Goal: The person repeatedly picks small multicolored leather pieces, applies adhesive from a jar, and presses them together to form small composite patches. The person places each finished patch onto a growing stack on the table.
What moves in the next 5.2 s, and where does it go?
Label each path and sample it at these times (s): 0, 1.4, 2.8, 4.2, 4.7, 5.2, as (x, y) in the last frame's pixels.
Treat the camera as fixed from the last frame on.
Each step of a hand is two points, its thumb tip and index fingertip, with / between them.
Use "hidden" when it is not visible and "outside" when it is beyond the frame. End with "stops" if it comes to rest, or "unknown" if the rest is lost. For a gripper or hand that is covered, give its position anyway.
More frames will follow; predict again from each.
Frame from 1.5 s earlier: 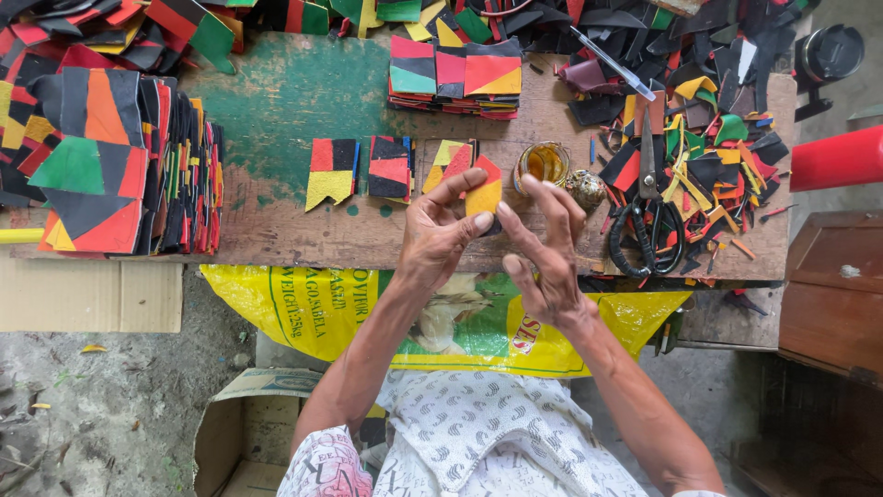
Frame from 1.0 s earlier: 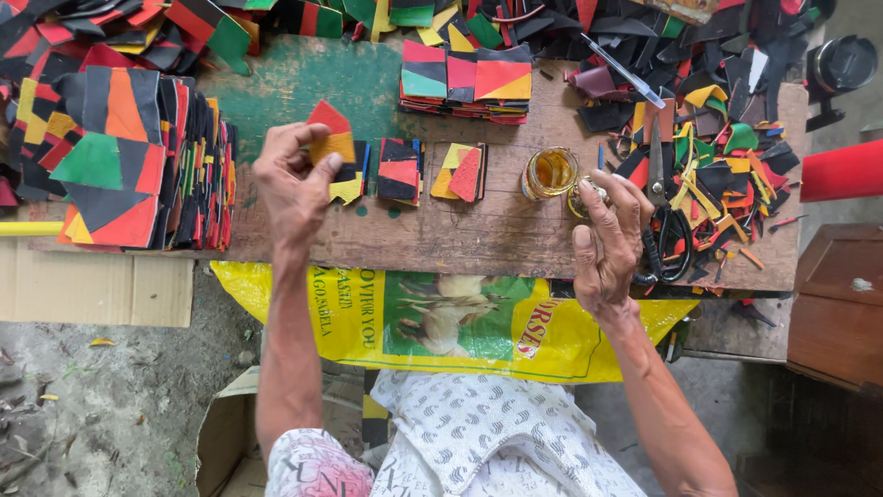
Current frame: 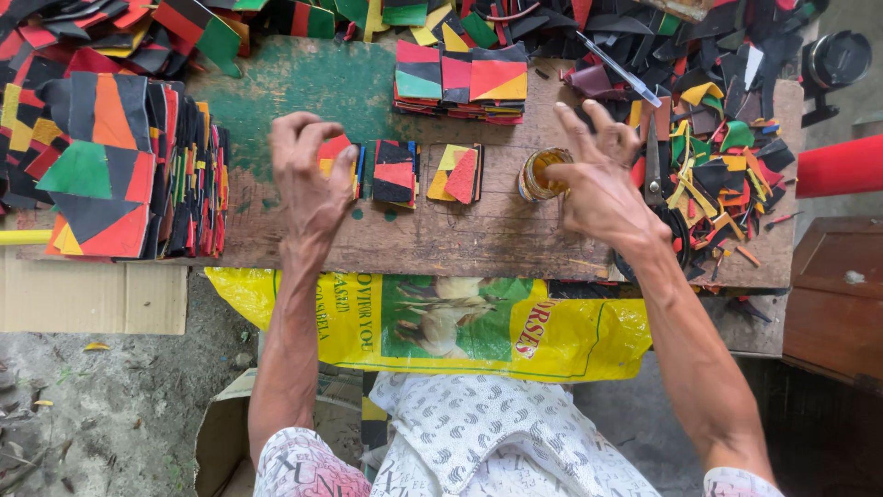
yellow, black and pink striped leather patch: (417, 69) (420, 35) (500, 225) (500, 227) (376, 124) (349, 100)
left hand: (355, 153)/(338, 128) (389, 46)/(413, 25) (507, 241)/(503, 199) (500, 242)/(502, 200) (384, 143)/(367, 107) (350, 104)/(348, 74)
right hand: (579, 214)/(544, 185) (576, 202)/(554, 194) (527, 242)/(530, 189) (537, 242)/(527, 194) (565, 211)/(551, 195) (577, 202)/(555, 192)

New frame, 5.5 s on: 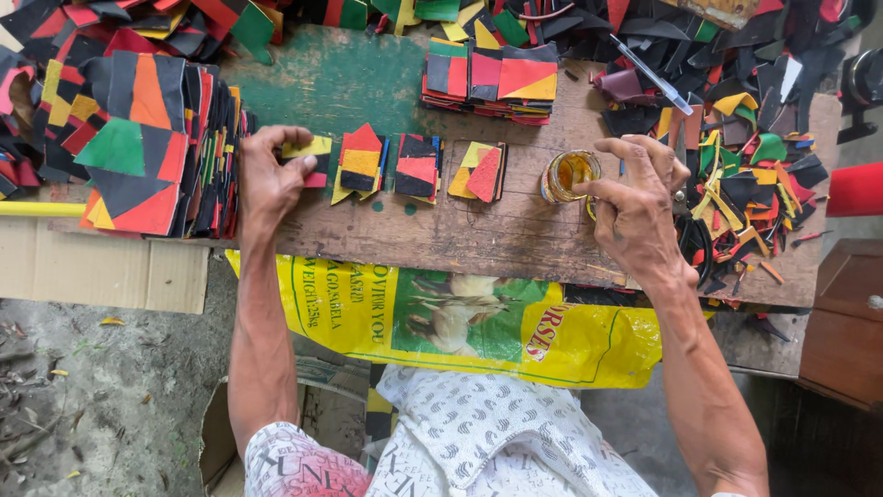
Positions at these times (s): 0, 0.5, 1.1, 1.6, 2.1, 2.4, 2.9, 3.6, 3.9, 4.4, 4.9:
small red and black leather patch: (484, 73) (484, 73) (484, 73) (477, 91) (467, 232) (471, 236) (512, 228) (510, 220) (514, 224) (506, 212) (501, 210)
left hand: (311, 160)/(310, 135) (312, 167)/(308, 150) (479, 84)/(475, 47) (470, 96)/(460, 76) (456, 219)/(463, 212) (476, 220)/(478, 214) (509, 236)/(510, 208) (509, 230)/(509, 201) (513, 232)/(512, 201) (507, 224)/(502, 193) (501, 219)/(496, 187)
right hand: (602, 202)/(580, 193) (606, 206)/(580, 196) (600, 207)/(579, 194) (603, 209)/(581, 196) (606, 228)/(584, 214) (567, 251)/(547, 227) (521, 269)/(539, 203) (525, 271)/(530, 220) (528, 267)/(532, 215) (541, 266)/(526, 234) (574, 240)/(555, 232)

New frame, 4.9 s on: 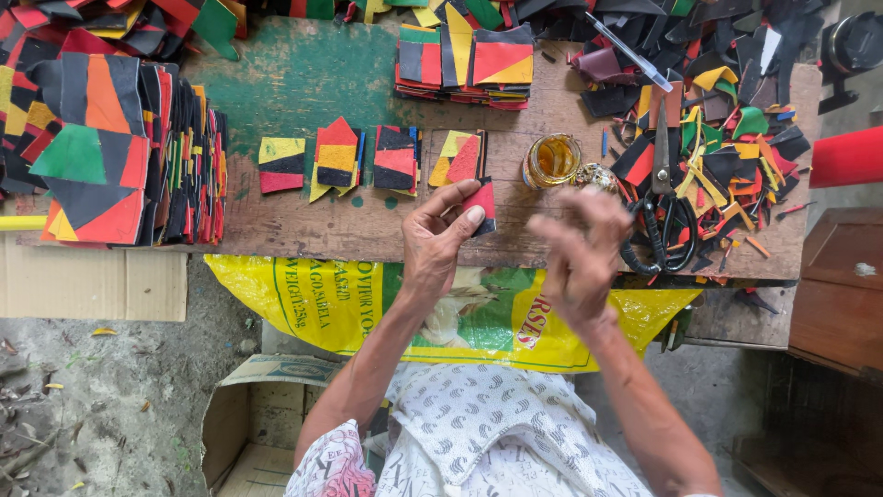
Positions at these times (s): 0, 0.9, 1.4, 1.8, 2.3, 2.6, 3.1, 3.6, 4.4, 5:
small red and black leather patch: (479, 207) (484, 219) (496, 221) (495, 221) (485, 204) (485, 204) (273, 169) stops
left hand: (480, 216)/(474, 184) (483, 225)/(458, 168) (496, 232)/(496, 202) (493, 229)/(493, 198) (486, 222)/(479, 184) (484, 220)/(478, 182) (285, 170)/(280, 154) (279, 167)/(280, 155) (440, 75)/outside (435, 68)/(457, 31)
right hand: (553, 234)/(533, 226) (558, 216)/(543, 196) (512, 256)/(518, 191) (514, 256)/(514, 202) (520, 257)/(502, 227) (525, 257)/(512, 227) (582, 202)/(556, 186) (580, 191)/(553, 184) stops

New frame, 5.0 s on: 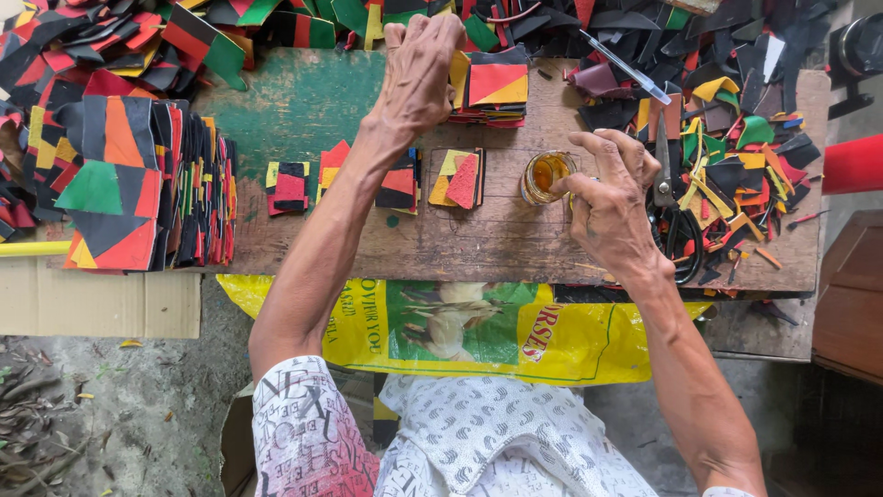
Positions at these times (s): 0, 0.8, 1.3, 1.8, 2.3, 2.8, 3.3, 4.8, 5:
wide black, red and yellow leather patch: (498, 79) (498, 79) (505, 77) (448, 84) (417, 205) (456, 223) (480, 223) (476, 222) (471, 214)
left hand: (435, 81)/(454, 44) (474, 90)/(476, 34) (471, 90)/(484, 44) (413, 90)/(412, 87) (409, 210)/(448, 175) (442, 220)/(488, 191) (494, 237)/(487, 213) (499, 231)/(490, 195) (493, 226)/(483, 190)
right hand: (579, 199)/(560, 194) (577, 201)/(558, 196) (577, 200)/(556, 195) (578, 200)/(559, 193) (581, 200)/(557, 196) (476, 262)/(497, 236) (522, 243)/(548, 195) (515, 254)/(512, 220) (510, 262)/(508, 235)

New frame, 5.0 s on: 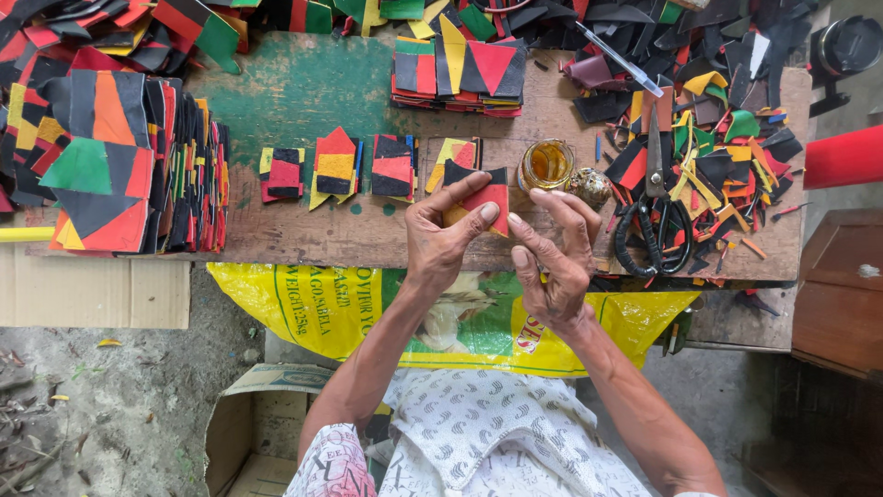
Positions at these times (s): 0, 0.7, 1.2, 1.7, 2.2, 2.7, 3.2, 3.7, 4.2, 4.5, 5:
wide black, red and yellow leather patch: (476, 199) (464, 190) (254, 159) (257, 165) (267, 169) stops
black and red leather patch with a green/yellow end: (415, 66) (415, 66) (415, 66) (415, 66) (415, 66) (415, 66) (422, 70) (434, 111) (452, 174) (485, 206) (493, 210)
left hand: (494, 214)/(484, 179) (479, 201)/(468, 167) (284, 165)/(276, 150) (277, 174)/(269, 164) (317, 136)/(309, 112) (409, 87)/(413, 16) (403, 88)/(425, 15) (409, 129)/(421, 96) (455, 185)/(452, 168) (488, 216)/(485, 180) (501, 230)/(498, 189)
right hand: (512, 248)/(511, 221) (511, 267)/(508, 219) (530, 252)/(526, 224) (517, 255)/(511, 228) (568, 217)/(564, 193) (586, 201)/(554, 171) (577, 194)/(553, 182) (578, 193)/(555, 186) (582, 186)/(561, 182) (518, 222)/(524, 181) (520, 226)/(518, 183)

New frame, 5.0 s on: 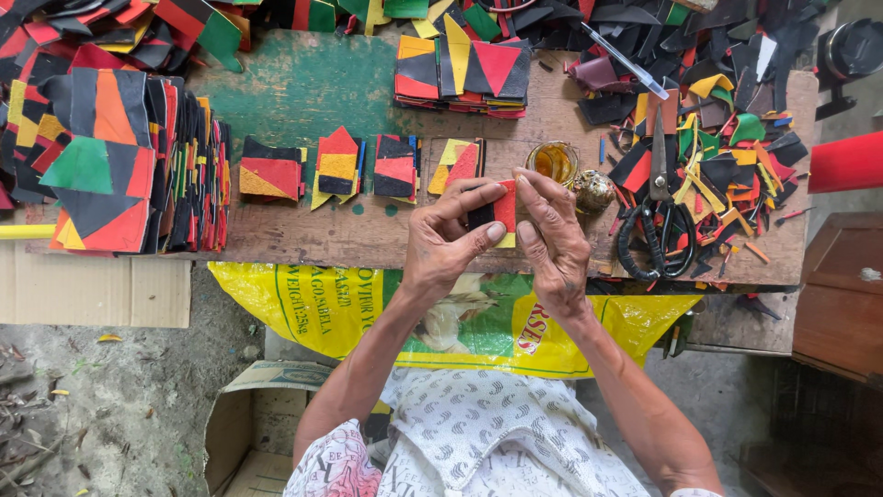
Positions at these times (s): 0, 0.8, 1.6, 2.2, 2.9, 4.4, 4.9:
black and red leather patch with a green/yellow end: (494, 213) (485, 202) (476, 196) (480, 203) (367, 103) stops
pointed yellow and black leather patch: (454, 59) (454, 59) (454, 59) (454, 59) (454, 59) (460, 68) (451, 138)
left hand: (501, 232)/(499, 191) (493, 219)/(489, 178) (485, 213)/(479, 173) (492, 217)/(486, 180) (369, 105)/(372, 87) (446, 78)/(456, 37) (448, 132)/(436, 124)
right hand: (520, 228)/(519, 185) (515, 248)/(509, 215) (523, 261)/(509, 225) (512, 262)/(506, 207) (572, 211)/(559, 182) (580, 205)/(558, 190) (580, 195)/(561, 188)

